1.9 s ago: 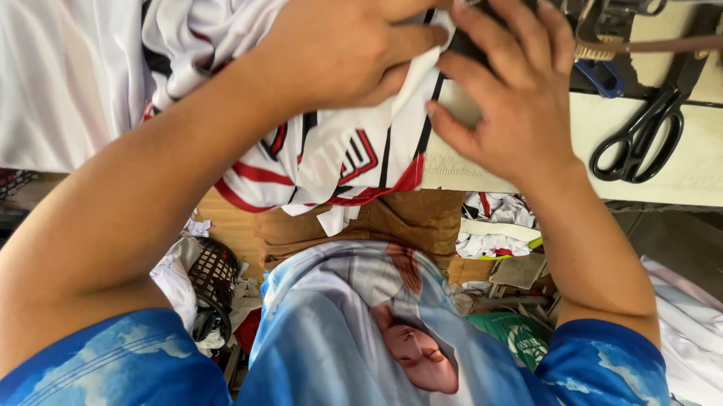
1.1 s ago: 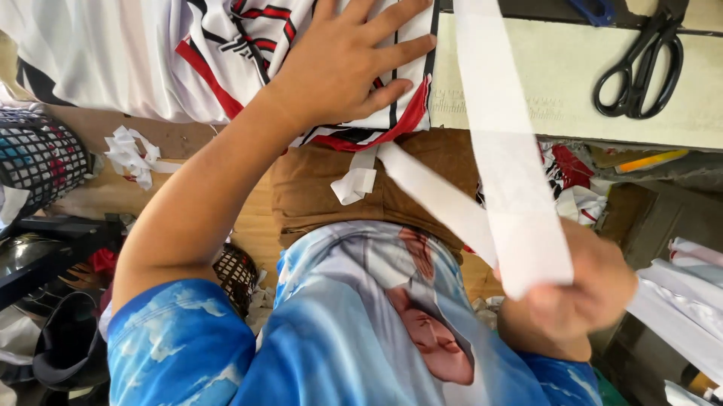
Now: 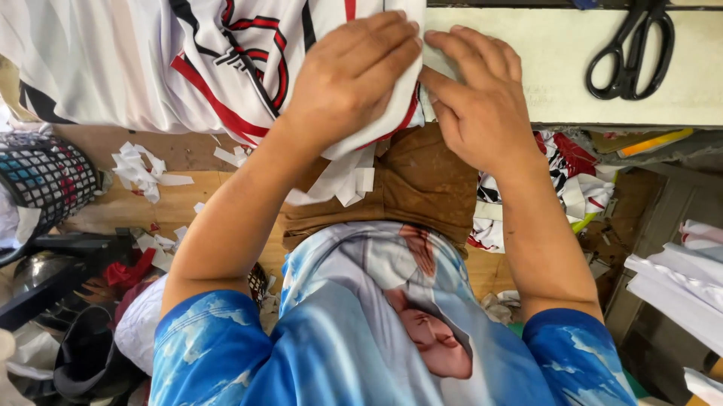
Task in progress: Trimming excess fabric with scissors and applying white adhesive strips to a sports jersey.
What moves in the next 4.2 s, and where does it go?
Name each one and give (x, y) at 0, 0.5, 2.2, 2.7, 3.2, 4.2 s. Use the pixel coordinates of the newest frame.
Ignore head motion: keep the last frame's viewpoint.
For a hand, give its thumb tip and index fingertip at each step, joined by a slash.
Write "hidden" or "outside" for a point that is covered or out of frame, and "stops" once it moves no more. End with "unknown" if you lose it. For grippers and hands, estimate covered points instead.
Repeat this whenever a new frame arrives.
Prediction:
white sports jersey with red and black trim: (249, 68) (246, 62) hidden (157, 93) (234, 21) (193, 71)
long white adhesive strip: (393, 113) (391, 107) (443, 10) (518, 116) (507, 132) (407, 192)
right hand: (435, 92)/(420, 80) (431, 82)/(423, 85) (454, 50)/(441, 35) (557, 182)/(523, 193) (525, 199)/(498, 198) (383, 278)/(433, 274)

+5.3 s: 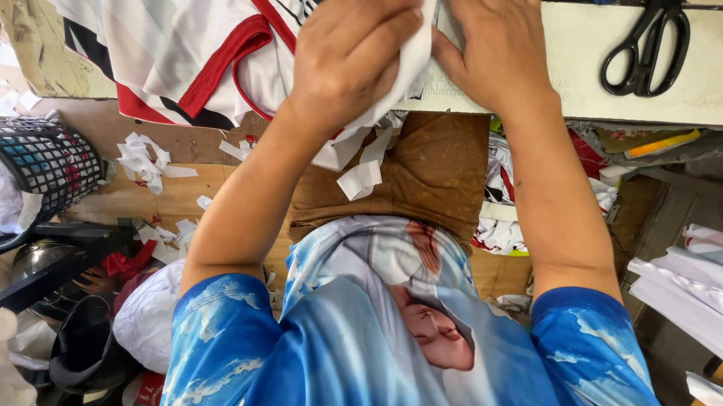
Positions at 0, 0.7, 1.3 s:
white sports jersey with red and black trim: (220, 56) (236, 58) (247, 46)
long white adhesive strip: (401, 79) (413, 93) (412, 81)
left hand: (400, 30)/(409, 24) (415, 71)/(416, 69) (411, 68)/(418, 66)
right hand: (434, 39)/outside (429, 89)/(433, 83) (429, 84)/(432, 83)

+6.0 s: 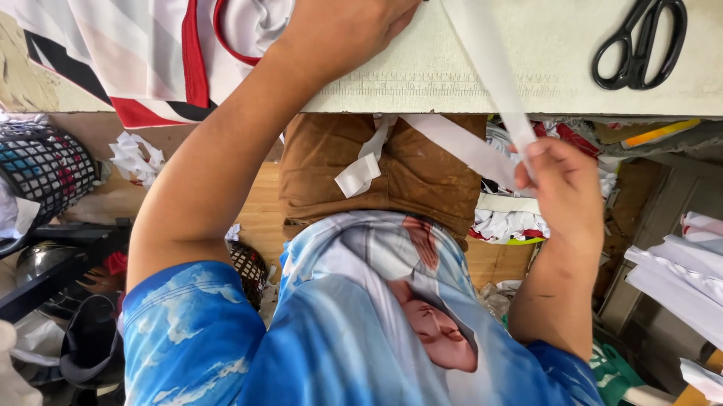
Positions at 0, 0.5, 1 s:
white sports jersey with red and black trim: hidden (167, 47) (196, 22)
long white adhesive strip: (506, 101) (478, 128) (428, 120)
right hand: (533, 146)/(518, 149) (468, 191)/(501, 202) (417, 194)/(436, 214)

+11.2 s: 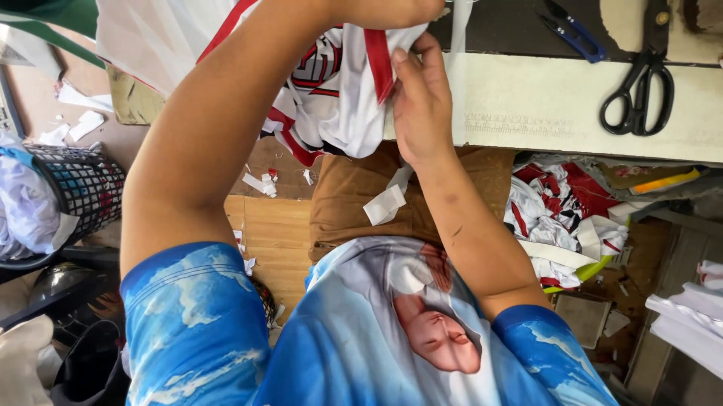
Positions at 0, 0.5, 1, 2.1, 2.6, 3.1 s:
white sports jersey with red and black trim: (328, 85) (352, 102) (351, 101) (303, 63) (311, 46) (320, 28)
long white adhesive strip: (459, 85) (459, 85) (459, 85) (470, 150) (461, 81) (452, 14)
right hand: (400, 58)/(406, 37) (433, 101)/(445, 61) (476, 171)/(471, 174) (442, 202)/(430, 199) (439, 79)/(446, 41) (455, 45)/(467, 13)

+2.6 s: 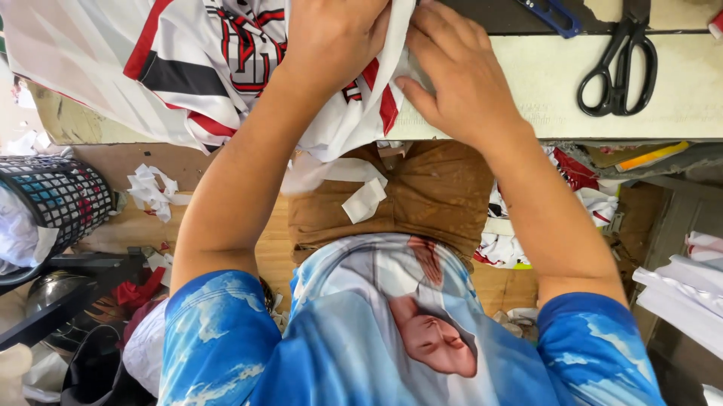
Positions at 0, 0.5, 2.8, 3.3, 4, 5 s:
white sports jersey with red and black trim: (244, 58) (249, 37) hidden (219, 91) (237, 75) (244, 46)
long white adhesive strip: (401, 108) (385, 25) (485, 105) (477, 200) (411, 155) (368, 44)
right hand: (399, 79)/(403, 35) (416, 35)/outside (507, 155)/(487, 147) (494, 258)/(510, 247) (403, 246)/(413, 223) (396, 100)/(407, 92)

